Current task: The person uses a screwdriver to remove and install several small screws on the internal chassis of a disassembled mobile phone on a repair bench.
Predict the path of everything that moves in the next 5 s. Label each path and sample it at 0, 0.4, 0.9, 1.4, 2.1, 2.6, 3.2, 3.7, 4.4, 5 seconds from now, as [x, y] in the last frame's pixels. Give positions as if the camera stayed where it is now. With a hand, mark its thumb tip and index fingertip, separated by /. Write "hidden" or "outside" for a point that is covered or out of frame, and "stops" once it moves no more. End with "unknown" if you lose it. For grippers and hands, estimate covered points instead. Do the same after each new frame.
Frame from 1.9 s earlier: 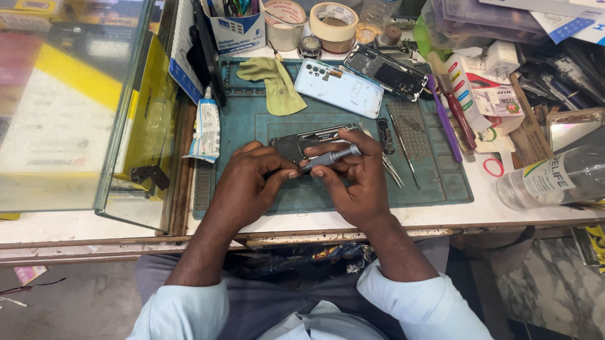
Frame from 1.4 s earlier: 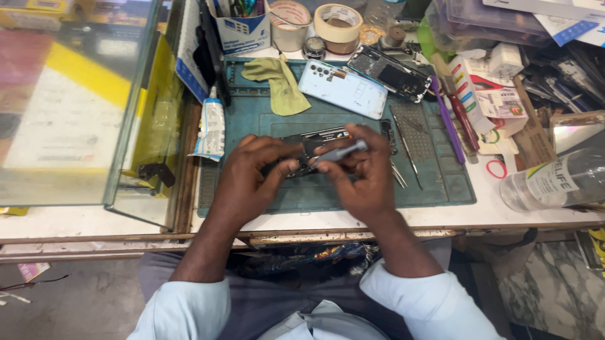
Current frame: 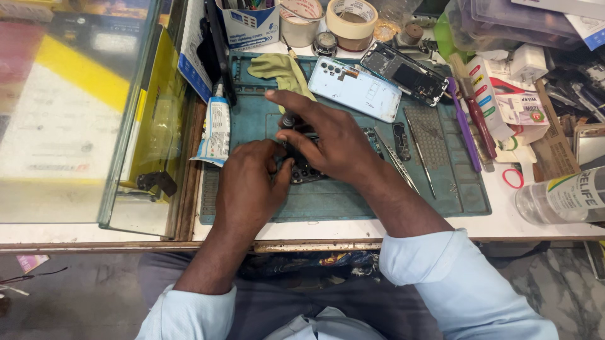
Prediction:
grey precision screwdriver: [285, 127] [285, 120] [283, 120] [280, 126] [287, 120] [392, 105] [423, 143] [417, 143] [412, 142] [409, 144]
opened phone chassis with silver battery: [317, 164] [319, 160] [321, 160] [323, 157] [322, 160] [329, 157] stops
right hand: [280, 137]/[274, 92] [275, 127]/[272, 84] [278, 130]/[266, 86] [273, 131]/[262, 90] [280, 133]/[276, 91] [371, 112]/[416, 67] [403, 150]/[444, 114] [399, 151]/[437, 118] [398, 150]/[426, 119] [396, 150]/[424, 120]

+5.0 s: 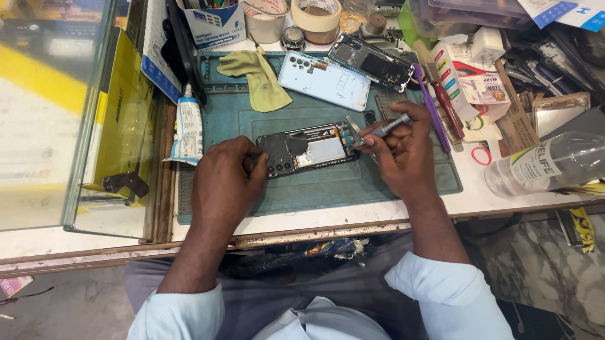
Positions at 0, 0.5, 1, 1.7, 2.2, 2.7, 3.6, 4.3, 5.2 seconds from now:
grey precision screwdriver: [382, 130] [384, 130] [390, 129] [391, 129] [391, 129] [385, 131] [395, 128] [291, 142] [287, 147]
left hand: [264, 159]/[253, 160] [261, 157]/[254, 160] [251, 151]/[255, 148] [245, 150]/[253, 140] [252, 155]/[254, 143] [259, 159]/[257, 148] [264, 160]/[259, 149] [260, 156]/[265, 144] [259, 156]/[264, 145]
right hand: [370, 137]/[393, 106] [372, 136]/[396, 104] [378, 133]/[404, 103] [379, 133]/[406, 101] [378, 133]/[405, 101] [373, 136]/[398, 103] [382, 133]/[411, 105] [282, 158]/[288, 114] [277, 164]/[280, 120]

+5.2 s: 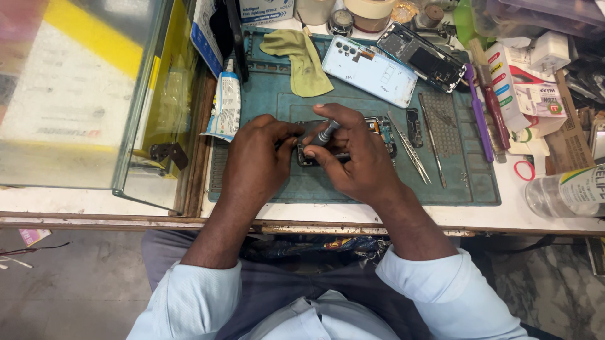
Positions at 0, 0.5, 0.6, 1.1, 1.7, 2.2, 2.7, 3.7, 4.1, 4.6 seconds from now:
grey precision screwdriver: [323, 136] [317, 143] [314, 143] [312, 141] [310, 143] [307, 145] [312, 141] [316, 143] [446, 122] [437, 147]
left hand: [291, 142]/[297, 131] [292, 143]/[296, 131] [291, 142]/[297, 132] [288, 143]/[295, 135] [287, 148]/[297, 137] [289, 146]/[291, 137] [291, 145]/[298, 136] [291, 143]/[297, 133] [316, 173]/[300, 129] [315, 171]/[300, 122]
right hand: [310, 152]/[321, 107] [302, 159]/[312, 115] [306, 159]/[309, 114] [303, 158]/[299, 116] [304, 161]/[300, 114] [302, 163]/[297, 118] [303, 166]/[305, 119] [306, 160]/[308, 119] [425, 123]/[480, 90] [418, 150]/[454, 119]

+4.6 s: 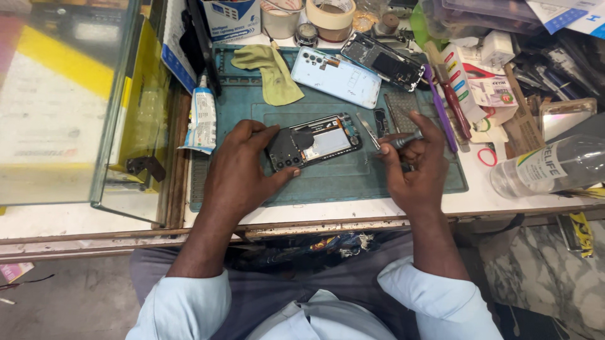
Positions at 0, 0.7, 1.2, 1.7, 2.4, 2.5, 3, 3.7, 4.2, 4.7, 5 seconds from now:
grey precision screwdriver: [405, 141] [403, 122] [404, 116] [407, 123] [418, 124] [420, 122] [405, 123] [399, 119] [397, 124] [399, 141] [400, 141]
opened phone chassis with silver battery: [313, 144] [316, 141] [322, 138] [315, 140] [312, 144] [313, 144] [315, 146] [322, 143] stops
small black speaker cover: [382, 123] [382, 123] [379, 119] [375, 107] [381, 118] [382, 119] [369, 125] [352, 125] stops
left hand: [294, 174]/[275, 128] [308, 163]/[295, 118] [330, 163]/[320, 117] [329, 163]/[324, 111] [340, 138]/[321, 113] [342, 140]/[321, 115] [344, 135]/[329, 118] [344, 126]/[327, 114] [348, 124]/[325, 119] [355, 120]/[334, 111] [353, 110]/[338, 110]
right hand: [388, 145]/[416, 114] [383, 128]/[395, 120] [377, 132]/[392, 130] [376, 125]/[388, 127] [379, 131]/[392, 115] [384, 131]/[403, 106] [374, 130]/[374, 103] [358, 121]/[368, 113] [361, 125]/[369, 112] [364, 146]/[362, 134] [364, 144]/[362, 132]

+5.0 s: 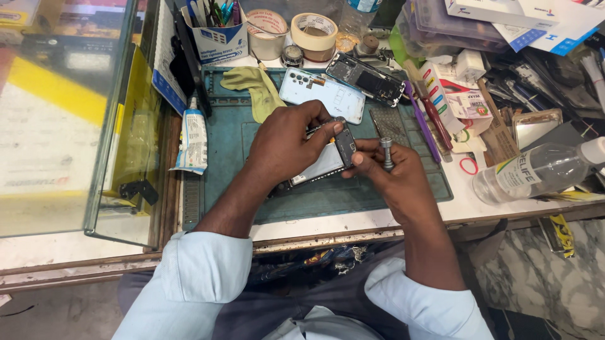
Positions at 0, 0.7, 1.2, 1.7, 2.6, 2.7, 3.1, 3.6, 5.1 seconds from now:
grey precision screwdriver: [387, 155] [383, 163] [380, 168] [380, 171] [355, 182] [358, 182] [382, 166] [403, 145] [386, 158]
opened phone chassis with silver battery: [314, 161] [311, 159] [311, 160] [311, 161] [310, 166] [309, 165] [310, 161] [286, 167] [288, 167]
small black speaker cover: [345, 144] [342, 142] [341, 143] [341, 145] [344, 148] [342, 147] [341, 145] [332, 168] [332, 168]
left hand: [341, 128]/[327, 128] [339, 126]/[331, 125] [336, 124]/[330, 129] [337, 123]/[334, 126] [337, 139]/[334, 141] [335, 134]/[331, 140] [333, 111]/[328, 127] [331, 165]/[325, 144] [326, 198]/[327, 159]
right hand: [353, 159]/[350, 147] [344, 167]/[353, 161] [341, 166]/[347, 163] [339, 167]/[345, 158] [330, 166]/[348, 194] [331, 167]/[348, 194] [352, 167]/[363, 176] [390, 150]/[392, 140] [368, 167]/[396, 130]

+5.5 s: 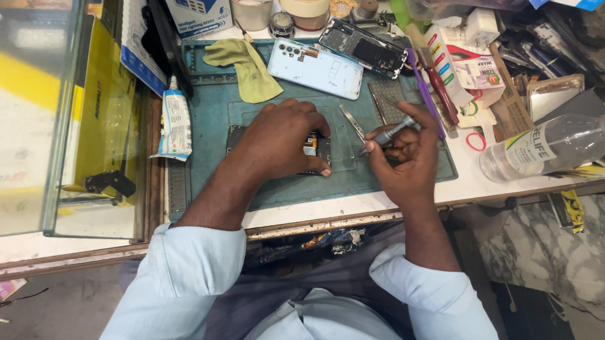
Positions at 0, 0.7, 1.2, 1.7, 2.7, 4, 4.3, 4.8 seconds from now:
grey precision screwdriver: [388, 135] [390, 130] [393, 129] [397, 128] [399, 129] [393, 135] [387, 135] [396, 133]
left hand: [324, 179]/[322, 139] [335, 169]/[334, 140] [346, 160]/[345, 154] [349, 159]/[350, 148] [332, 137]/[344, 130] [330, 165]/[344, 162] [328, 164]/[341, 164] [333, 154]/[344, 154]
right hand: [370, 143]/[404, 102] [374, 137]/[412, 102] [376, 135]/[416, 105] [379, 133]/[420, 106] [379, 135]/[419, 108] [376, 138]/[410, 108] [369, 141]/[399, 107] [376, 137]/[414, 106]

